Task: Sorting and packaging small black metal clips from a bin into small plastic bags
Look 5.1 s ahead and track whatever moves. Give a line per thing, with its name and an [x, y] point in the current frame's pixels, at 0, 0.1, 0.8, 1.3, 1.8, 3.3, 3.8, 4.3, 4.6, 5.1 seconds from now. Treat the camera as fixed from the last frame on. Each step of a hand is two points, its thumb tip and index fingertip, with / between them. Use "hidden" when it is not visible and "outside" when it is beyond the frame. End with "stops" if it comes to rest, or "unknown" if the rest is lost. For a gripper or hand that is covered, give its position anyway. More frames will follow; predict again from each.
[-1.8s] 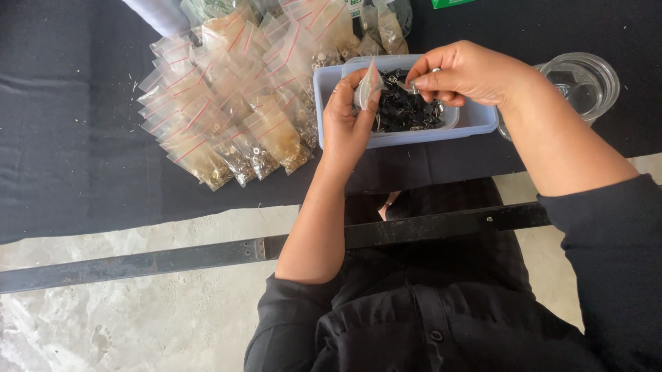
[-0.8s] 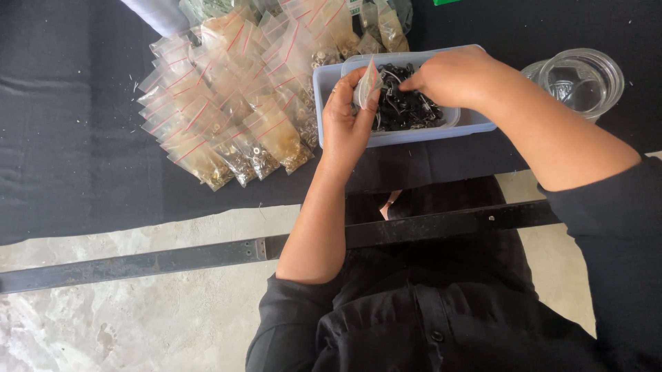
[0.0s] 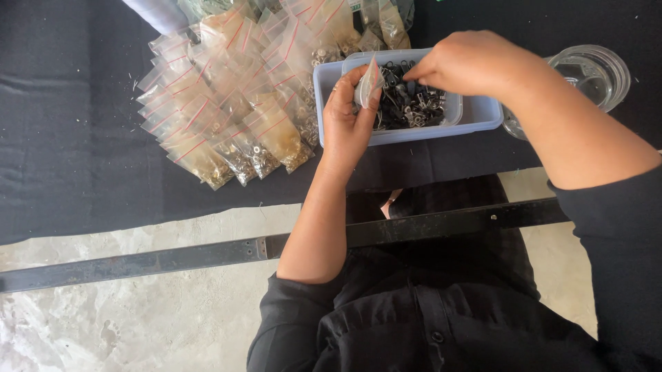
small clear zip bag: [368, 86] [368, 85] [367, 84] [367, 85] [368, 83] [391, 90] [396, 93] [397, 103] [403, 107] [412, 115]
left hand: [375, 92]/[371, 67] [377, 91]/[370, 67] [375, 92]/[368, 68] [375, 91]/[370, 67] [376, 90]/[370, 66] [386, 93]/[396, 71] [389, 98]/[398, 85] [406, 111]/[405, 94] [404, 112]/[412, 98] [405, 117]/[415, 95]
right hand: [426, 79]/[405, 79] [434, 75]/[421, 80] [440, 71]/[423, 76] [407, 95]/[415, 100] [435, 38]/[441, 62] [409, 61]/[395, 59] [421, 69]/[412, 62] [419, 110]/[410, 107] [416, 121]/[405, 120] [439, 118]/[429, 123]

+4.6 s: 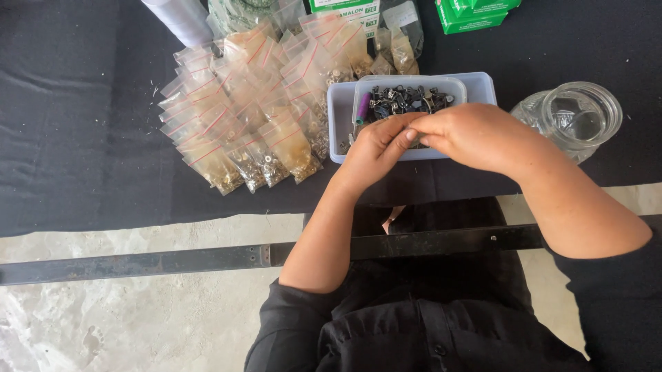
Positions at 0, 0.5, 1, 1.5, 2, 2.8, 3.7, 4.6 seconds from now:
small clear zip bag: [415, 128] [422, 136] [428, 128] stops
bunch of small metal clips: hidden hidden [466, 104] [447, 94] hidden hidden hidden hidden
right hand: [427, 141]/[416, 140] [447, 140]/[438, 144] [466, 98]/[455, 84] [435, 110]/[429, 110] [436, 109]/[428, 114] [438, 117]/[434, 128] [455, 111]/[452, 121] [438, 113]/[450, 121]

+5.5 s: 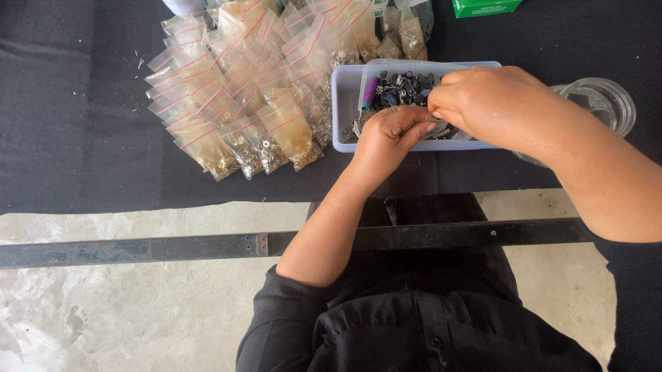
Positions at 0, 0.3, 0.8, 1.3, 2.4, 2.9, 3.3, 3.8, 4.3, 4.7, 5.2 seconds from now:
small clear zip bag: [439, 127] [441, 124] [436, 113] [434, 111] [437, 112] [437, 112] [436, 114] [434, 121] [431, 119] [426, 118] [430, 122]
bunch of small metal clips: hidden hidden hidden hidden [475, 84] [452, 92] hidden hidden hidden hidden hidden
left hand: [431, 125]/[429, 119] [428, 123]/[429, 114] [422, 118]/[425, 113] [427, 121]/[420, 118] [427, 120]/[427, 107] [429, 123]/[427, 105] [430, 121]/[428, 104] [429, 122]/[428, 103] [423, 117]/[432, 99] [425, 114]/[424, 110] [416, 113]/[414, 118]
right hand: [443, 112]/[449, 117] [489, 110]/[481, 128] [462, 91]/[455, 90] [458, 98]/[454, 98] [458, 101]/[446, 98] [455, 92]/[442, 87] [465, 103]/[448, 100] [453, 120]/[438, 114] [440, 113]/[439, 113] [431, 118]/[435, 122] [437, 117]/[441, 119]

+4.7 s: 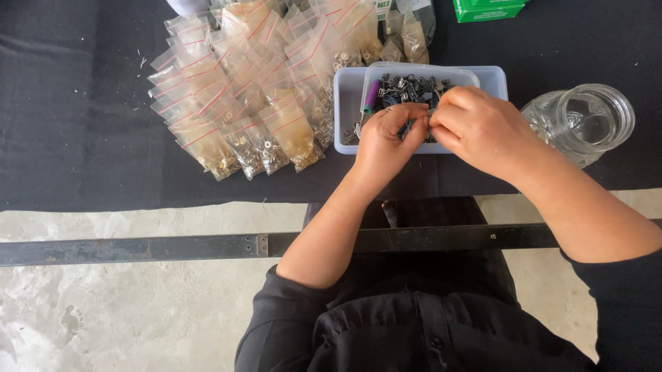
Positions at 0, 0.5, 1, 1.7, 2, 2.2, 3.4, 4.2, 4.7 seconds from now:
small clear zip bag: [428, 122] [432, 126] [436, 125] [434, 113] [433, 108] [435, 112] [427, 116] [427, 115] [403, 103]
bunch of small metal clips: hidden hidden hidden [430, 114] [429, 112] [430, 114] hidden [425, 116] [404, 106]
left hand: [427, 119]/[427, 114] [418, 117]/[417, 122] [423, 119]/[424, 121] [430, 134]/[425, 96] [429, 135]/[421, 99] [430, 136]/[423, 98] [445, 132]/[426, 99] [437, 131]/[424, 97] [423, 115]/[408, 87]
right hand: [433, 123]/[437, 127] [439, 122]/[443, 123] [448, 111]/[457, 121] [454, 119]/[444, 97] [449, 113]/[449, 94] [446, 116]/[452, 104] [453, 99]/[448, 90] [442, 110]/[424, 95] [471, 116]/[456, 117]

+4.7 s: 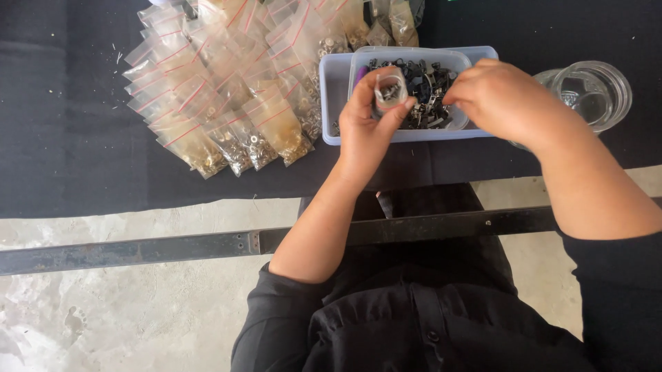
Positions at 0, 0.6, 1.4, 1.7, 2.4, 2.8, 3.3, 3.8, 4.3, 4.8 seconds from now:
bunch of small metal clips: hidden hidden hidden hidden [439, 92] hidden hidden hidden hidden [436, 75]
right hand: [460, 101]/[445, 102] [454, 90]/[427, 88] [430, 75]/[427, 72] [425, 117]/[429, 118] [444, 88]/[442, 85] [438, 95]/[434, 92] [424, 102]/[437, 99] [437, 79]/[438, 74] [429, 112]/[427, 115] [450, 78]/[437, 68]

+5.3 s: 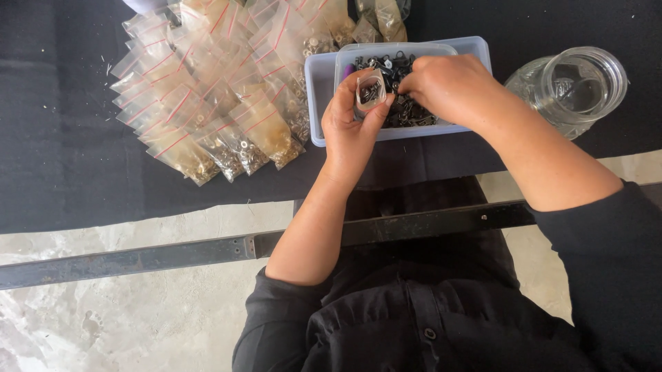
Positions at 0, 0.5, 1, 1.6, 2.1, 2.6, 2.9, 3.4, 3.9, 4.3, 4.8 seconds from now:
bunch of small metal clips: [417, 80] [409, 90] [451, 80] [435, 78] [423, 77] [455, 79] hidden hidden hidden hidden hidden
right hand: [416, 92]/[402, 92] [416, 95]/[410, 91] [455, 41]/[443, 59] [424, 101]/[406, 108] [429, 88]/[431, 90] [446, 38]/[442, 56] [410, 90]/[396, 95] [445, 84]/[435, 90] [448, 84]/[451, 104] [435, 101]/[432, 111] [445, 88]/[438, 100]

